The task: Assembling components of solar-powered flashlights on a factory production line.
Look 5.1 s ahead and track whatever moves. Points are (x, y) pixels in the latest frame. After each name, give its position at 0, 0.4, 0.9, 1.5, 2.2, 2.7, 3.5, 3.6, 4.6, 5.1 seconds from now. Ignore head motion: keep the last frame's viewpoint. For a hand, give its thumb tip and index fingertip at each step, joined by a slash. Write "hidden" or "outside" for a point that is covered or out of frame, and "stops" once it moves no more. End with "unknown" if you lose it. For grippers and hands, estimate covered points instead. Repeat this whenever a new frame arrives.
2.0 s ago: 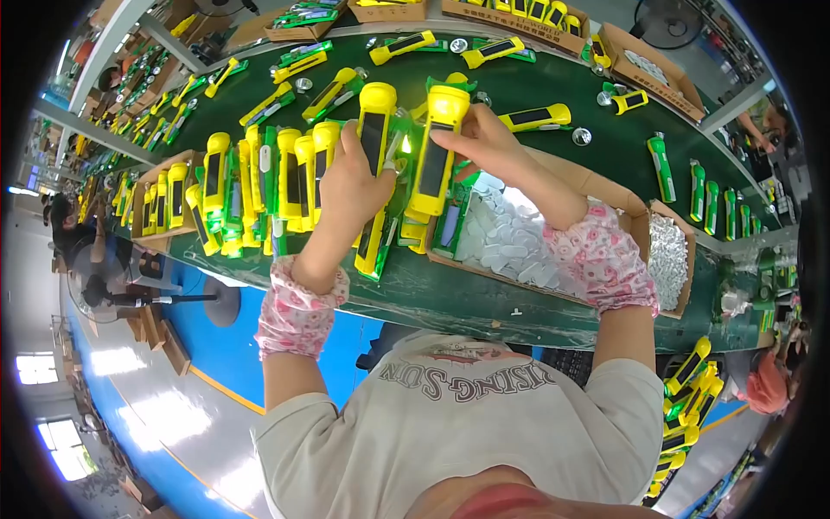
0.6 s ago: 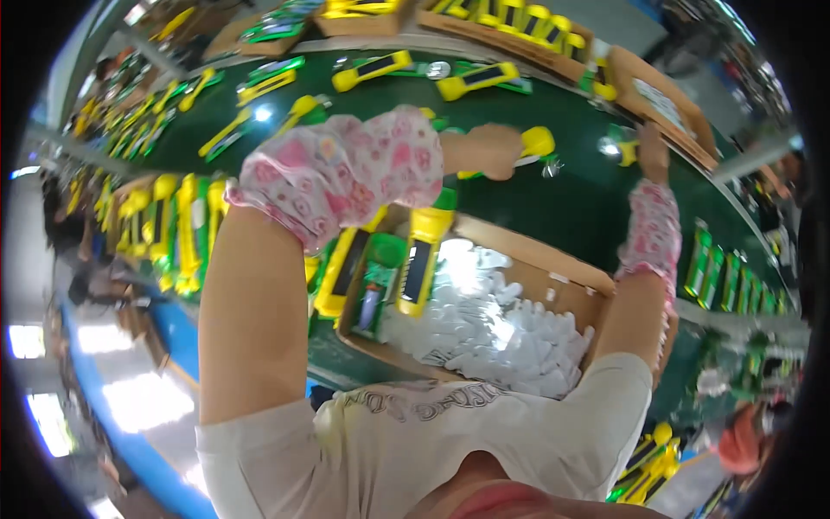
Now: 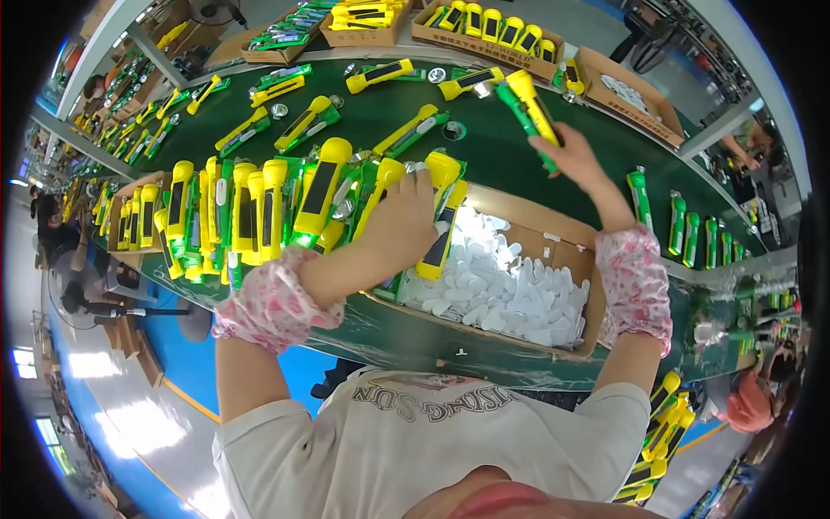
yellow and green solar flashlight: (441, 234) (424, 249) stops
yellow and green solar flashlight: (533, 114) (493, 218) (514, 211) (521, 243) (527, 213) (536, 222) (525, 218) (526, 216) (500, 204) (488, 198)
yellow and green solar flashlight: (407, 132) (431, 126) (387, 133) (390, 210) stops
white oval plastic cover: hidden hidden hidden hidden hidden (582, 258) (554, 231) (549, 232) hidden hidden
left hand: (427, 223)/(423, 178) (433, 156)/(419, 133) (371, 176)/(363, 125) (460, 190)/(500, 192) (505, 197)/(527, 196) (520, 216)/(535, 210) (509, 216)/(532, 203) (510, 215)/(534, 204) (489, 195)/(504, 190) (462, 185)/(478, 180)
right hand: (532, 139)/(541, 140) (494, 237)/(502, 222) (511, 246)/(525, 214) (529, 284)/(552, 235) (548, 292)/(551, 280) (581, 269)/(587, 260) (569, 229)/(565, 214) (565, 236)/(560, 227) (526, 240)/(543, 195) (533, 228)/(521, 202)

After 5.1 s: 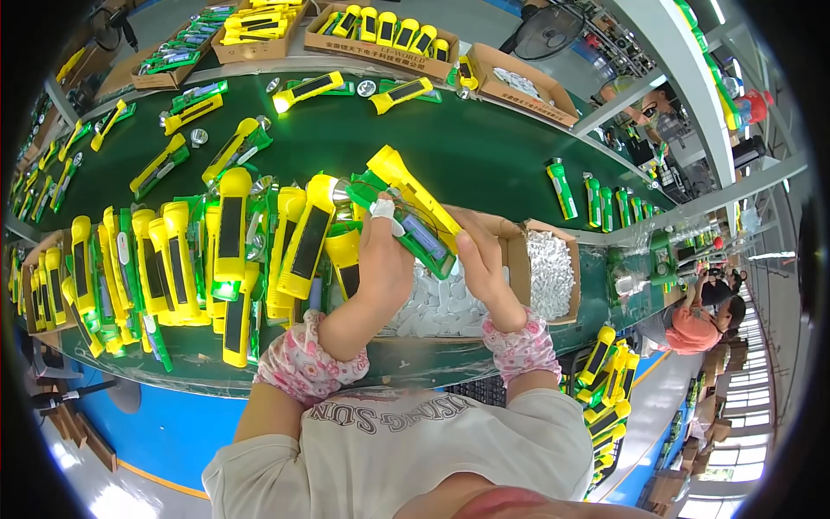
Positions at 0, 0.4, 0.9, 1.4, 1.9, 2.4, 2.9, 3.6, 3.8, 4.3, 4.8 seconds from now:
yellow and green solar flashlight: (411, 210) (404, 220) (410, 225) (439, 241) (445, 242) (455, 239) (444, 228) (498, 158) (507, 174) (512, 175) (522, 178)
yellow and green solar flashlight: (402, 93) (402, 93) (402, 93) (402, 93) (402, 93) (402, 93) (402, 93) (402, 93) (402, 93) (420, 102) (444, 214)
left hand: (380, 200)/(394, 192) (381, 212)/(400, 202) (398, 199)/(397, 182) (396, 196)/(422, 217) (410, 212)/(425, 210) (447, 238)/(447, 208) (440, 233)/(433, 204) (433, 225)/(413, 197) (433, 242)/(428, 208) (451, 259)/(448, 231) (422, 221)/(451, 218)
right hand: (460, 233)/(442, 208) (436, 261)/(434, 219) (427, 280)/(420, 240) (535, 288)/(538, 276) (537, 255)/(542, 251) (466, 237)/(468, 227) (443, 223)/(461, 203) (491, 174)/(500, 163) (491, 168)/(506, 159) (453, 119)/(455, 98) (455, 256)/(472, 224)

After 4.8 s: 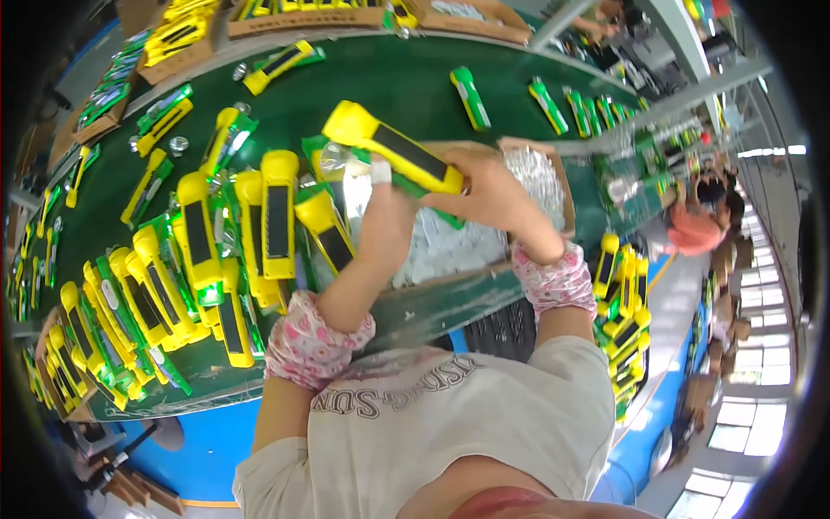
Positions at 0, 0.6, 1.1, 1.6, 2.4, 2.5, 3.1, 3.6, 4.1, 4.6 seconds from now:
yellow and green solar flashlight: (393, 151) (411, 181) (430, 168) (454, 174) (376, 159) (375, 156) (362, 167) (367, 179) (412, 188) (392, 183)
white oval plastic cover: hidden hidden hidden (449, 183) hidden hidden hidden hidden (400, 167) hidden
left hand: (384, 168)/(415, 157) (387, 161)/(404, 152) (368, 164)/(406, 144) (408, 167)/(431, 149) (403, 173)/(390, 156) (395, 171)/(383, 154) (363, 165)/(368, 156) (378, 167)/(369, 151) (382, 166)/(393, 167) (370, 153)/(389, 161)
right hand: (428, 195)/(438, 158) (432, 236)/(437, 224) (426, 228)/(430, 215) (466, 178)/(462, 169) (415, 192)/(416, 144) (422, 189)/(424, 147) (424, 194)/(416, 163) (408, 222)/(405, 178) (457, 206)/(451, 175) (471, 176)/(471, 172)

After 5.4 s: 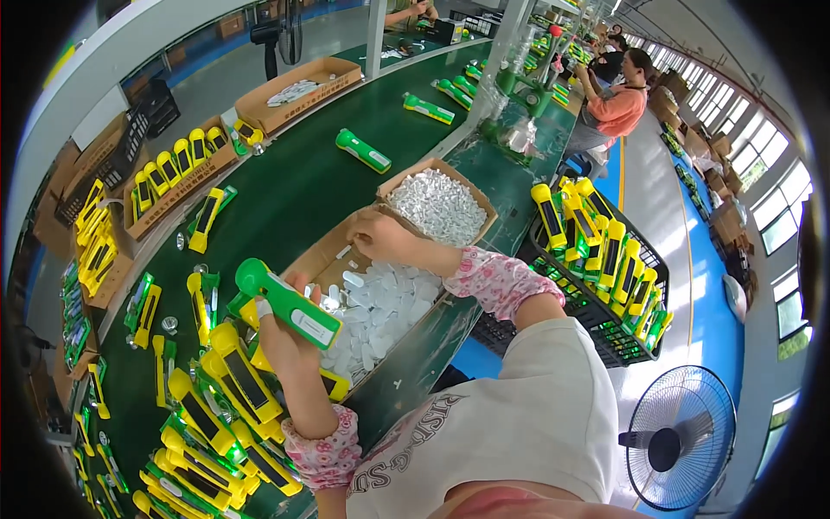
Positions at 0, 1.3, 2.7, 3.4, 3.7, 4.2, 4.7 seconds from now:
yellow and green solar flashlight: (288, 304) (299, 301) (322, 190) stops
yellow and green solar flashlight: (201, 305) (201, 305) (255, 274) (341, 319) (338, 297) (306, 289) (326, 294)
small white switch button: (345, 250) (302, 279) hidden hidden hidden hidden hidden
white oval plastic cover: hidden hidden hidden (372, 241) (333, 278) (311, 290) (320, 289)
left hand: (260, 297)/(273, 277) (301, 294)/(283, 278) (243, 253)/(257, 271) (317, 313)/(336, 294) (304, 294)/(333, 265) (315, 301)/(303, 269) (312, 293)/(314, 270)
right hand: (357, 241)/(354, 235) (311, 287)/(301, 252) (376, 267)/(374, 260) (376, 238)/(373, 237) (348, 280)/(336, 270) (329, 292)/(303, 280) (277, 271)/(258, 231)

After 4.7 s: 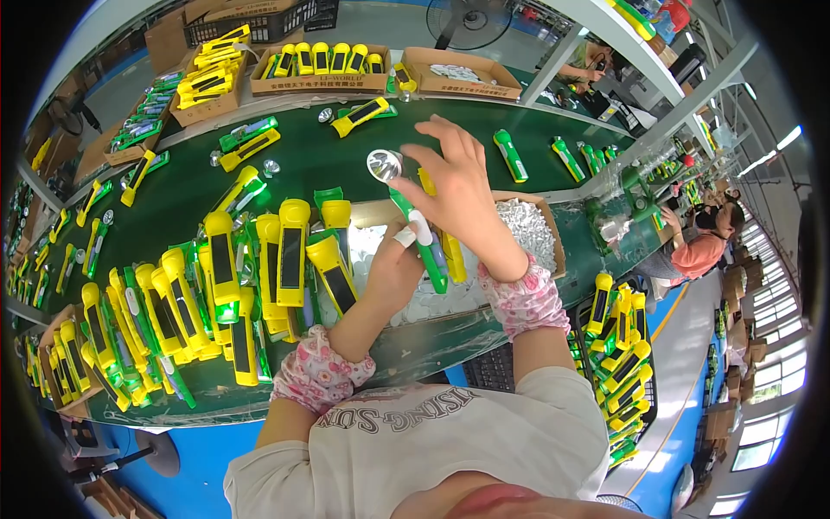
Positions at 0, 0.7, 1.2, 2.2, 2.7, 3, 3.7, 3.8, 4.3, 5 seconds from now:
yellow and green solar flashlight: (431, 231) (381, 219) (372, 223) (382, 219) (373, 216) (369, 230) (388, 232) (399, 226) (369, 235) (378, 222)
white oval plastic cover: (420, 227) hidden hidden (371, 219) (367, 220) (377, 225) (398, 236) (408, 226) (366, 220) hidden
left hand: (407, 226)/(418, 212) (362, 214)/(372, 203) (352, 214)/(364, 205) (386, 240)/(388, 203) (395, 232)/(378, 204) (371, 214)/(365, 196) (407, 230)/(392, 206) (419, 233)/(410, 213) (398, 219)/(393, 217) (371, 197)/(391, 200)
right hand: (401, 189)/(411, 148) (419, 237)/(411, 213) (400, 251)/(401, 217) (410, 256)/(409, 218) (402, 254)/(397, 213) (399, 270)/(393, 227) (401, 276)/(401, 244) (408, 276)/(410, 241) (514, 241)/(511, 227) (529, 219)/(535, 200)

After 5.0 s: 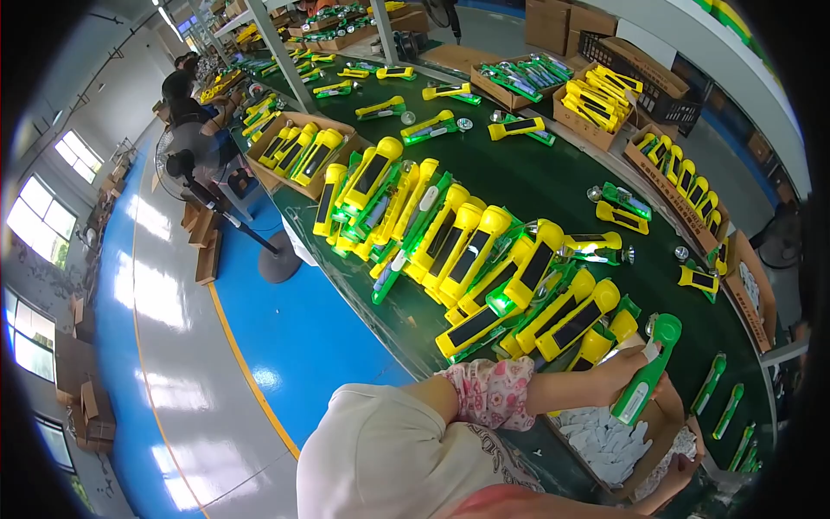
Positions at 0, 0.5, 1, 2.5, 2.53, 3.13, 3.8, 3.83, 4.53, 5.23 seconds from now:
yellow and green solar flashlight: (646, 370) (643, 385) (639, 389) (633, 390) (633, 393) (617, 380) (656, 368) (654, 366) (658, 344) (669, 340)
small white switch button: hidden (675, 387) (663, 386) (658, 386) (659, 389) (659, 384) hidden hidden hidden hidden
left hand: (657, 346)/(662, 362) (659, 365)/(666, 363) (652, 385)/(660, 364) (644, 390)/(656, 363) (644, 392)/(657, 364) (650, 387)/(662, 363) (637, 394)/(652, 354) (637, 392)/(652, 354) (646, 372)/(652, 334) (574, 439)/(600, 418)
right hand: (681, 459)/(698, 450) (675, 394)/(683, 388) (667, 388)/(671, 384) (663, 392)/(666, 388) (663, 394)/(667, 390) (660, 389)/(667, 382) (659, 382)/(684, 360) (659, 380)/(684, 359) (651, 380)/(675, 344) (725, 299)/(731, 286)

